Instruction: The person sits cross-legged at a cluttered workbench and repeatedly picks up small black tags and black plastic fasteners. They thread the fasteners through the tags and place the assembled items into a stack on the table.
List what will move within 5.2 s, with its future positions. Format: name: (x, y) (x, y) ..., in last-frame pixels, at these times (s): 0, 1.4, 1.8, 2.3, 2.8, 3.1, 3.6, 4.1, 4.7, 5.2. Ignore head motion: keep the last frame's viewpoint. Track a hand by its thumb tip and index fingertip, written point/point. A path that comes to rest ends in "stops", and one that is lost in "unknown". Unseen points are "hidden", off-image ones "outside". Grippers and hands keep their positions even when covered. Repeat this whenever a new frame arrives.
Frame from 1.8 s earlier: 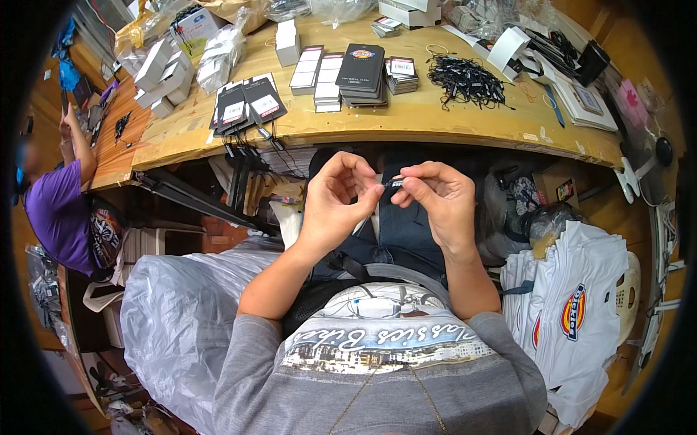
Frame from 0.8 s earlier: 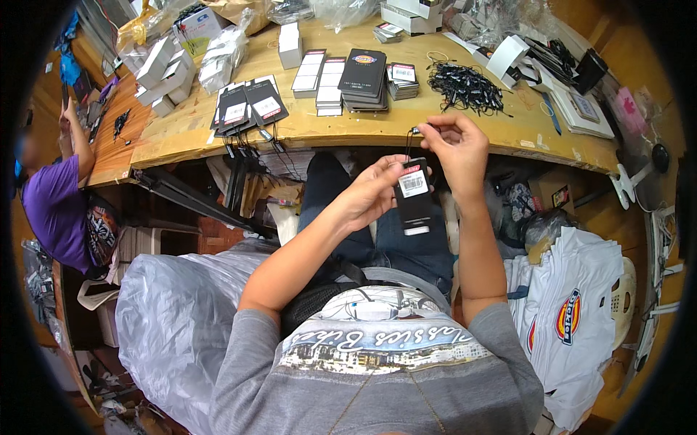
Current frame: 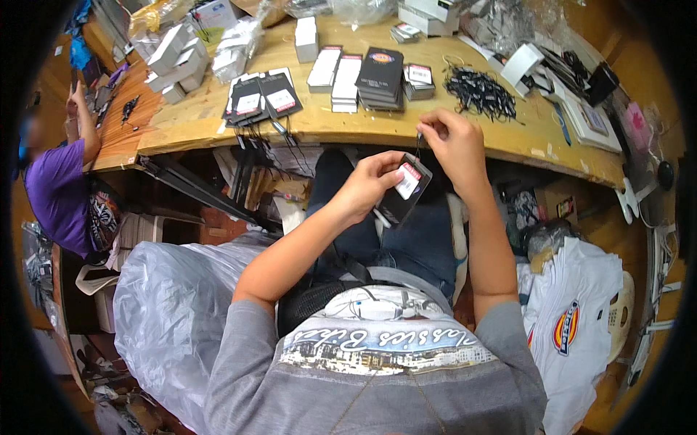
black hang tag set with cord: (402, 190) (280, 93) stops
black Dickies logo tag: (381, 70) (372, 68) (376, 44) (360, 68) (372, 108) (373, 114) (392, 149) (385, 164) (385, 169) (386, 170)
long white tag with red stripe: (325, 66) (321, 69) (322, 44) (339, 63) (360, 150) (361, 159) (373, 187) (363, 190) (363, 196) (363, 198)
small barcode tag: (419, 74) (419, 74) (419, 74) (419, 74) (420, 68) (421, 69) (401, 129) (391, 150) (390, 154) (391, 155)
black cord fastener: hidden hidden hidden hidden hidden hidden hidden hidden (516, 101) (532, 58)
left hand: (403, 175)/(412, 161) (321, 80)/(323, 48) (322, 37)/(323, 15) (352, 32)/(356, 35) (361, 72)/(370, 74) (360, 78)/(367, 80) (394, 124)/(397, 111) (385, 144)/(385, 127) (384, 148)/(385, 132) (385, 151)/(387, 136)
right hand: (425, 126)/(428, 122) (382, 72)/(384, 40) (388, 28)/(387, 14) (391, 40)/(393, 30) (421, 66)/(429, 57) (427, 62)/(432, 55) (406, 117)/(417, 106) (519, 94)/(519, 91) (514, 88)/(516, 89) (541, 41)/(539, 43)

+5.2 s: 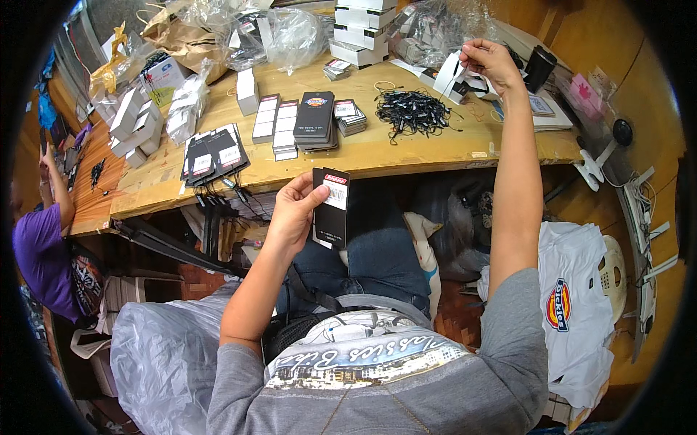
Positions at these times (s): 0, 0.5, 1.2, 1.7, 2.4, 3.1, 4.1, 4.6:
black Dickies logo tag: (331, 207) (338, 205) (355, 227) (346, 255) (340, 258) (334, 275) (317, 237) (317, 229)
long white tag with red stripe: (318, 235) (324, 232) hidden hidden hidden hidden (307, 259) (304, 237)
small barcode tag: (335, 191) (340, 193) (355, 230) (356, 250) (352, 249) (351, 264) (314, 220) (328, 227)
black cord fastener: (458, 65) (460, 53) (387, 171) (350, 218) (368, 207) (358, 243) (345, 221) (338, 226)
left hand: (328, 189)/(328, 175) (332, 189)/(334, 178) (347, 224)/(349, 219) (350, 245)/(352, 240) (348, 245)/(349, 239) (345, 262)/(347, 253) (311, 221)/(307, 212) (322, 230)/(314, 217)
right hand: (464, 46)/(463, 49) (472, 32)/(468, 32) (403, 168)/(404, 160) (365, 237)/(345, 213) (384, 208)/(377, 195) (363, 252)/(350, 240) (354, 218)/(349, 211) (340, 226)/(344, 222)

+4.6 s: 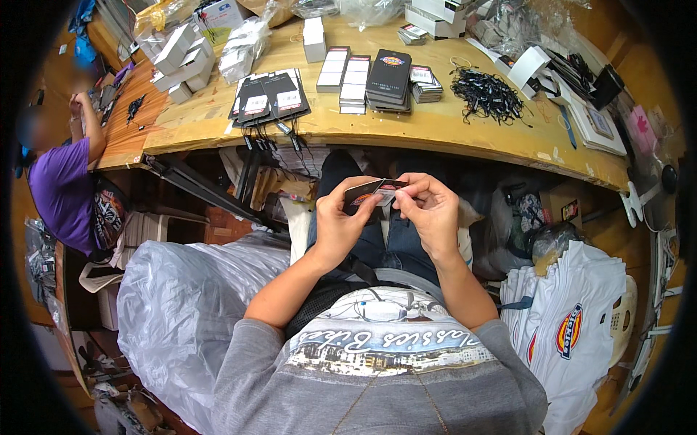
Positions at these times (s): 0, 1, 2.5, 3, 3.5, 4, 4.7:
black Dickies logo tag: (374, 194) (380, 192) (391, 203) (387, 211) (362, 239) (370, 229) (384, 221)
long white tag with red stripe: (357, 200) (351, 201) hidden hidden hidden (344, 246) (380, 226)
small barcode tag: (386, 195) (386, 204) hidden hidden hidden (373, 219) hidden
black cord fastener: (396, 196) (399, 198) (399, 204) (393, 208) (385, 224) (366, 195) (394, 205)
left hand: (378, 196)/(373, 180) (370, 200)/(366, 186) (371, 208)/(379, 198) (373, 217)/(380, 207) (381, 223)/(382, 219) (345, 184)/(345, 185) (374, 199)/(380, 193)
right hand: (398, 196)/(403, 192) (399, 203)/(407, 201) (398, 210)/(405, 207) (393, 218)/(404, 213) (385, 231)/(394, 219) (382, 218)/(386, 191) (407, 204)/(403, 194)

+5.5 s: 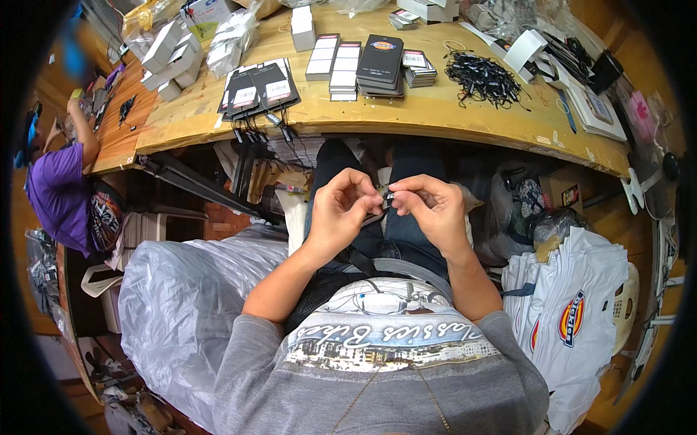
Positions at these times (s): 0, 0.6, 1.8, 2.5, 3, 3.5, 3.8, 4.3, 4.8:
black Dickies logo tag: (372, 217) (418, 193) (414, 182) (265, 86) (259, 86) stops
long white tag with red stripe: (396, 208) (411, 203) hidden hidden hidden hidden hidden hidden hidden
small barcode tag: hidden hidden (427, 171) (265, 86) hidden hidden hidden (259, 92) (259, 92)
black cord fastener: (388, 198) (435, 127) (432, 127) (281, 145) hidden hidden hidden hidden hidden
black Dickies logo tag: (380, 59) (380, 59) (380, 59) (380, 59) (380, 59) (375, 55) (376, 42) (390, 38) (444, 54)
left hand: (378, 196)/(370, 191) (422, 155)/(436, 159) (420, 177)/(425, 165) (257, 70)/(270, 73) (323, 62)/(335, 33) (310, 71)/(328, 29) (318, 53)/(324, 16) (336, 57)/(302, 28) (342, 48)/(322, 38)
right hand: (396, 192)/(393, 186) (438, 116)/(445, 112) (431, 114)/(436, 112) (285, 156)/(280, 148) (378, 56)/(389, 25) (373, 60)/(376, 25) (371, 36)/(373, 15) (396, 20)/(397, 2) (444, 40)/(445, 19)

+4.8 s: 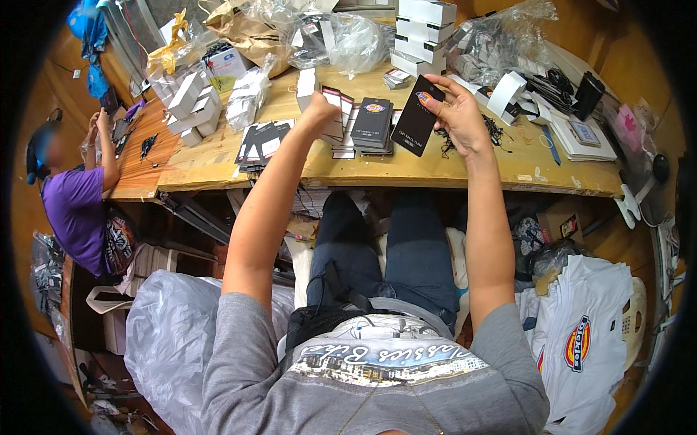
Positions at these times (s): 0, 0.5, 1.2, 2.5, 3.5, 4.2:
black Dickies logo tag: (418, 115) (410, 128) (424, 158) (428, 177) (369, 177) (386, 204)
long white tag with red stripe: (332, 114) (339, 123) (342, 121) (336, 129) (334, 130) (366, 204)
left hand: (342, 109)/(325, 99) (345, 113)/(327, 100) (357, 119)/(329, 98) (345, 116)/(329, 119) (339, 116)/(322, 116) (371, 185)/(374, 180)
right hand: (424, 100)/(425, 79) (417, 111)/(412, 91) (435, 139)/(436, 118) (439, 158)/(442, 134) (373, 158)/(376, 152) (394, 192)/(395, 176)

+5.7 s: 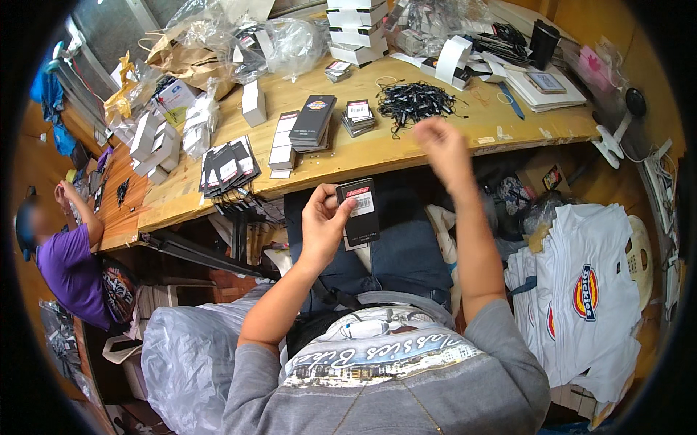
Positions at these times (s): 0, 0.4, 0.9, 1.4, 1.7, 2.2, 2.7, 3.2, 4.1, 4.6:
black Dickies logo tag: (359, 213) (376, 221) (399, 222) (401, 220) (354, 236) (294, 243) (302, 250) (311, 250) (357, 259) (354, 258)
long white tag with red stripe: (348, 241) (362, 240) (388, 252) (395, 256) hidden hidden hidden hidden hidden hidden
small barcode tag: (360, 201) (378, 212) (403, 197) (404, 196) (377, 204) (335, 217) (299, 227) (307, 231) (362, 248) (360, 250)
black cord fastener: hidden (450, 106) (457, 131) hidden hidden hidden hidden hidden (364, 228) (409, 197)
left hand: (353, 200)/(346, 194) (369, 207)/(369, 199) (393, 192)/(406, 186) (396, 189)/(408, 184) (343, 209)/(357, 211) (275, 221)/(286, 212) (292, 226)/(299, 222) (297, 229)/(311, 224) (360, 245)/(367, 243) (357, 244)/(362, 246)
right hand: (416, 134)/(417, 133) (451, 109)/(453, 107) (464, 133)/(465, 130) (433, 197)/(432, 178) (370, 240)/(364, 207) (362, 253)/(363, 255) (356, 239)/(355, 239) (355, 239)/(350, 236) (367, 225)/(368, 221) (417, 187)/(414, 181)

